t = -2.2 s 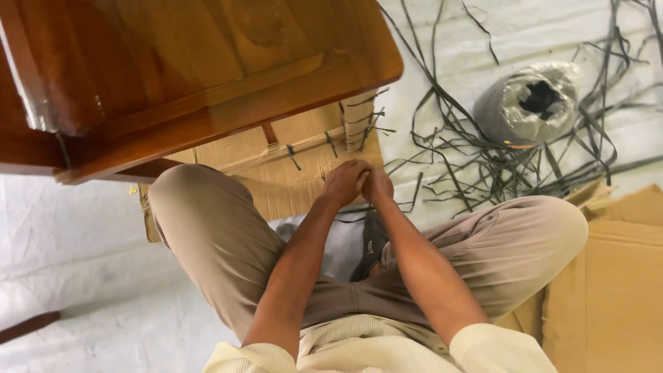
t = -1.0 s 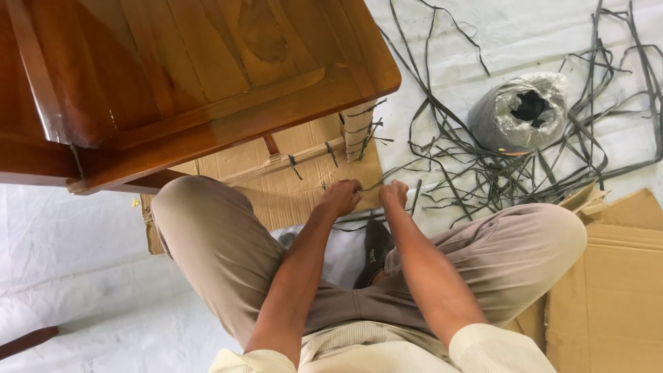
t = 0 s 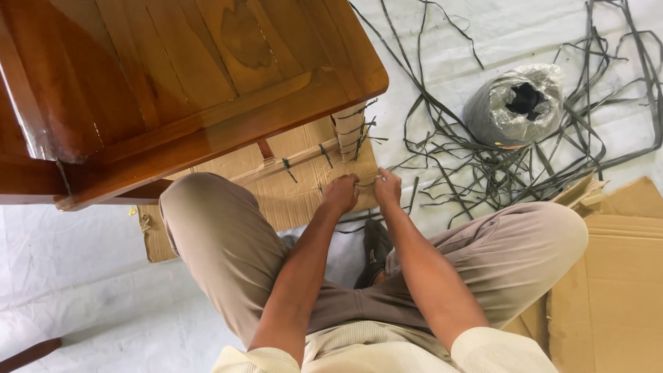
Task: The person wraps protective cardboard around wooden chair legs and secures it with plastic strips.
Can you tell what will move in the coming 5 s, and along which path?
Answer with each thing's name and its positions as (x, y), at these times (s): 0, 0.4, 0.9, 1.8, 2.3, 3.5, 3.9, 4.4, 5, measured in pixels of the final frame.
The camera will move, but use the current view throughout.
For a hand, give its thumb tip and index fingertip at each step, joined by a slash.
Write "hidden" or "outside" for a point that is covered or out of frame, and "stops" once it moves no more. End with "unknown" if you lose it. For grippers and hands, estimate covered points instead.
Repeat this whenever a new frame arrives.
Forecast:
short black plastic strip: (367, 184) (366, 185) (351, 184) (340, 186) (328, 212) (310, 213) (299, 222) (286, 224) (287, 224)
left hand: (358, 188)/(357, 181) (357, 191)/(356, 183) (346, 169)/(345, 173) (340, 176)/(339, 177) (323, 223)/(325, 225) (252, 247)/(252, 249) (244, 215)/(237, 207) (233, 202)/(223, 184) (226, 185)/(217, 185)
right hand: (377, 176)/(380, 168) (374, 190)/(375, 173) (353, 174)/(349, 171) (341, 171)/(339, 171) (330, 190)/(331, 192) (309, 211)/(314, 213) (296, 219)/(301, 227) (282, 223)/(287, 228) (284, 223)/(289, 228)

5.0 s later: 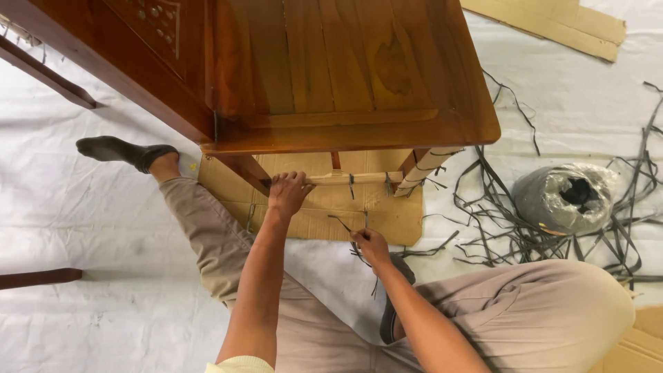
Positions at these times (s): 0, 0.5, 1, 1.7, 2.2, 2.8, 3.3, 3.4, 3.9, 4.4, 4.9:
short black plastic strip: (353, 235) (353, 227) (344, 220) (338, 220) (333, 202) (328, 180) (329, 177) (330, 178) (325, 183) (329, 187) (328, 190)
left hand: (313, 185)/(303, 182) (314, 189)/(302, 187) (319, 184)/(317, 178) (328, 169)/(320, 169) (324, 174)/(323, 174) (324, 172)/(323, 177) (328, 176)/(327, 178) (328, 176)/(327, 180) (322, 175)/(322, 182) (323, 173)/(326, 180) (327, 173)/(326, 179)
right hand: (352, 233)/(353, 240) (353, 225)/(354, 234) (341, 200)/(336, 198) (331, 198)/(327, 191) (333, 214)/(330, 216) (330, 174)/(333, 177) (330, 161)/(332, 168) (331, 160)/(335, 172) (346, 200)/(339, 199) (329, 198)/(330, 189) (326, 200)/(332, 202)

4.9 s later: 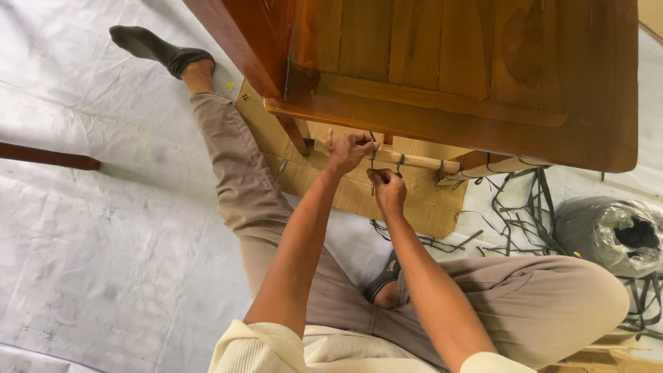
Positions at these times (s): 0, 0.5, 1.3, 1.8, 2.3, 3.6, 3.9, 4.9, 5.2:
left hand: (379, 142)/(374, 148) (378, 147)/(375, 147) (378, 154)/(379, 151) (377, 156)/(379, 153) (376, 157)/(376, 155) (381, 147)/(379, 151) (380, 158)/(378, 153) (379, 151)/(375, 151) (379, 149)/(377, 151)
right hand: (369, 171)/(373, 175) (372, 179)/(371, 183) (375, 170)/(375, 166) (377, 163)/(377, 160) (383, 155)/(390, 154) (385, 157)/(381, 159) stops

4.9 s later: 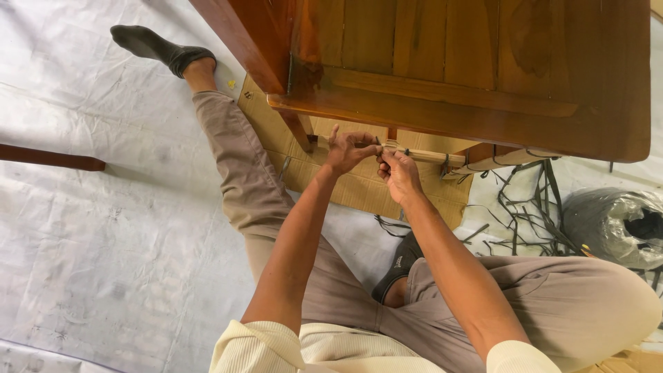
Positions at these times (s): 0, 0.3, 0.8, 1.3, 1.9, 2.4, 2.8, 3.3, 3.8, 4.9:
left hand: (379, 146)/(376, 146) (380, 145)/(377, 146) (375, 140)/(371, 144) (374, 135)/(371, 142) (373, 133)/(372, 140) (373, 133)/(372, 140) (371, 134)/(369, 141) (370, 134)/(369, 141) (373, 138)/(368, 143) (372, 149)/(376, 144)
right hand: (385, 152)/(382, 154) (383, 151)/(381, 154) (380, 160)/(380, 162) (379, 167)/(379, 169) (377, 159)/(376, 163) (378, 157)/(377, 165) (377, 160)/(376, 166) (378, 160)/(375, 165) (382, 156)/(380, 157) (378, 152)/(378, 150)

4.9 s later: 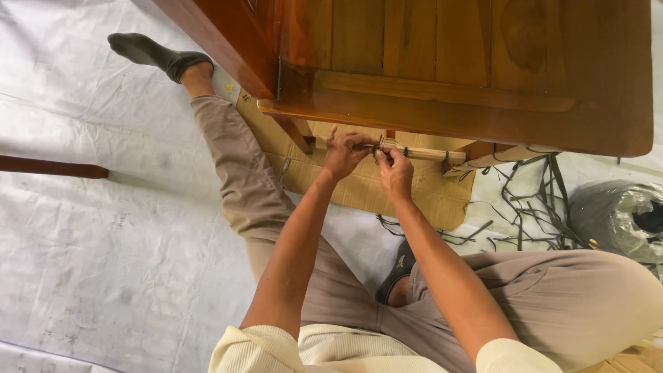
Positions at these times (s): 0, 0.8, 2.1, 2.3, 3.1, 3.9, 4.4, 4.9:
right hand: (377, 151)/(378, 150) (380, 149)/(385, 149) (378, 152)/(378, 150) (378, 150)/(376, 149) (377, 151)/(378, 149) (381, 156)/(380, 156) (378, 162)/(377, 162) (383, 179)/(382, 180)

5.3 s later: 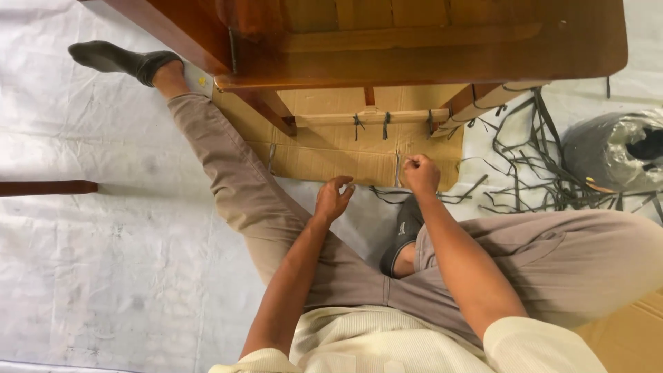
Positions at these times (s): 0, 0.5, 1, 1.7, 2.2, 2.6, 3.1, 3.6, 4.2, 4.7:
thin curled black plastic strip: (476, 159) (476, 159) (476, 159) (484, 142) (368, 146) (361, 158) (351, 179) (339, 172) (339, 150) (336, 155)
left hand: (352, 186)/(350, 177) (355, 187)/(353, 180) (357, 189)/(356, 182) (357, 189)/(356, 181) (351, 173)/(353, 171) (352, 176)/(353, 170) (354, 179)/(356, 184) (350, 177)/(350, 180) (331, 127)/(328, 125) (325, 123)/(325, 110)
right hand: (408, 159)/(409, 158) (411, 163)/(414, 161) (449, 159)/(470, 145) (444, 155)/(462, 145) (361, 188)/(357, 178) (357, 200)/(356, 198) (353, 173)/(356, 176) (354, 152)/(353, 150) (345, 141)/(343, 131) (339, 140)/(334, 137)

